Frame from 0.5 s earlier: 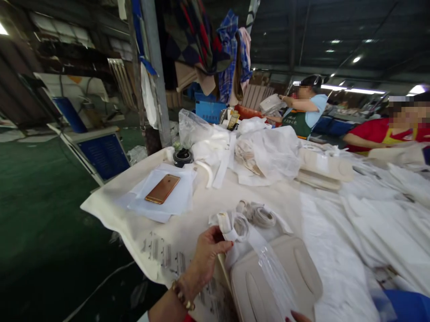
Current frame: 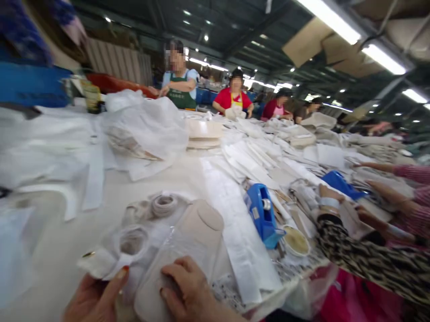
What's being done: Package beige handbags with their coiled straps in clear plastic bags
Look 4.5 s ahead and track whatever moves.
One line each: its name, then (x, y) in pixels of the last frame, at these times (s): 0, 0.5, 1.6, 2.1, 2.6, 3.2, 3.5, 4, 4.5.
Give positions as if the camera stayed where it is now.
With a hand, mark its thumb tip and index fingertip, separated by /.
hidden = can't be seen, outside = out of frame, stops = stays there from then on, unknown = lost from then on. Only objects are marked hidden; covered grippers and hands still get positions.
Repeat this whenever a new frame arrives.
beige handbag with plastic wrap band: (180, 259) (184, 265) (182, 269) stops
coiled beige strap with white wrapping: (128, 246) hidden (127, 246) (127, 249) (118, 259) (114, 262) (101, 265) (129, 248) (146, 244)
right hand: (168, 298)/(160, 278) (176, 304)/(165, 290) (139, 261)/(141, 264) (144, 256)/(141, 244) (150, 264)/(136, 259) (145, 271)/(137, 262) (134, 275)/(108, 276) (140, 262)/(132, 258) (147, 251)/(156, 252)

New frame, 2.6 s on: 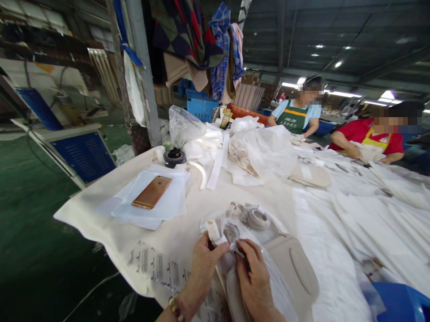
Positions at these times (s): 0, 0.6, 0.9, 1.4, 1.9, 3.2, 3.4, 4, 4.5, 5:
coiled beige strap with white wrapping: (226, 233) (224, 233) (224, 229) (239, 232) (249, 239) (250, 239) (250, 239) (243, 229) (236, 227) (233, 227)
left hand: (229, 243)/(223, 234) (218, 254)/(206, 239) (219, 240)/(217, 236) (252, 222)/(236, 220) (266, 230)/(251, 231) (263, 233)/(244, 230) (260, 234)/(244, 228) (253, 232)/(242, 226) (244, 235)/(231, 225) (239, 241)/(235, 231)
right hand: (242, 256)/(237, 244) (241, 258)/(238, 246) (238, 255)/(228, 241) (246, 249)/(242, 242) (252, 245)/(254, 251) (246, 246)/(247, 248) (245, 242)/(248, 249) (239, 242)/(240, 245) (240, 253)/(244, 246) (244, 251)/(236, 234)

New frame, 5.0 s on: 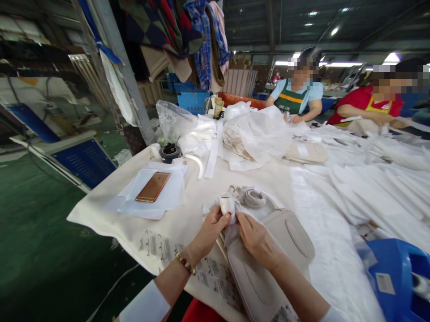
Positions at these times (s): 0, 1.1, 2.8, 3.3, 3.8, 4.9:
coiled beige strap with white wrapping: (228, 207) (221, 208) hidden hidden (219, 211) (226, 209)
left hand: (234, 217)/(231, 211) (231, 232)/(231, 210) unknown
right hand: (240, 226)/(232, 213) (231, 220)/(225, 215) unknown

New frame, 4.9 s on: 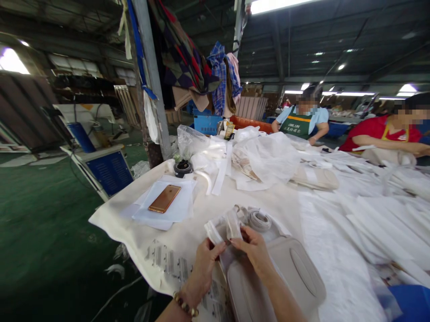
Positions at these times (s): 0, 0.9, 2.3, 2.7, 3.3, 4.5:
coiled beige strap with white wrapping: (230, 226) (221, 224) (234, 218) (238, 219) (239, 219) (241, 225)
left hand: (226, 242)/(224, 236) (214, 219)/(212, 228) unknown
right hand: (232, 238)/(232, 232) (216, 237)/(207, 238) (238, 223)/(235, 220) (239, 216)/(241, 211) (243, 217)/(243, 219) (247, 229)/(251, 235)

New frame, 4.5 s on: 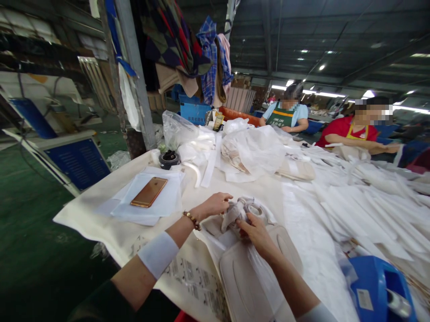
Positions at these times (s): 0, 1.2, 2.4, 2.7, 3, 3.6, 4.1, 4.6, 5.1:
coiled beige strap with white wrapping: (232, 216) (218, 228) (229, 218) (227, 217) (223, 225) (221, 229) (223, 227) stops
small scrap of white wrapping: (232, 200) (209, 198) stops
left hand: (229, 206)/(235, 202) (218, 227)/(217, 235) (212, 237)/(207, 243) (223, 235)/(217, 233) (227, 249)/(226, 237) (223, 248)/(220, 240) (224, 244)/(221, 246) (224, 238)/(219, 242) (224, 245)/(223, 245)
right hand: (238, 219)/(242, 225) (228, 247)/(214, 238) (237, 228)/(231, 225) (233, 226)/(229, 225) (231, 234)/(229, 234) (232, 243)/(221, 247) (231, 244)/(222, 249) (232, 243)/(223, 244) (234, 241)/(224, 237)

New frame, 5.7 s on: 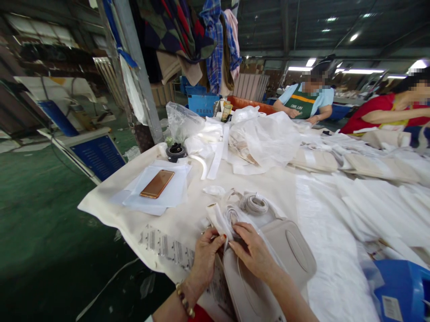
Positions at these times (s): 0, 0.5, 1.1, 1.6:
right hand: (233, 241)/(229, 231) (234, 237)/(227, 233) (232, 234)/(228, 238) (229, 229)/(226, 239)

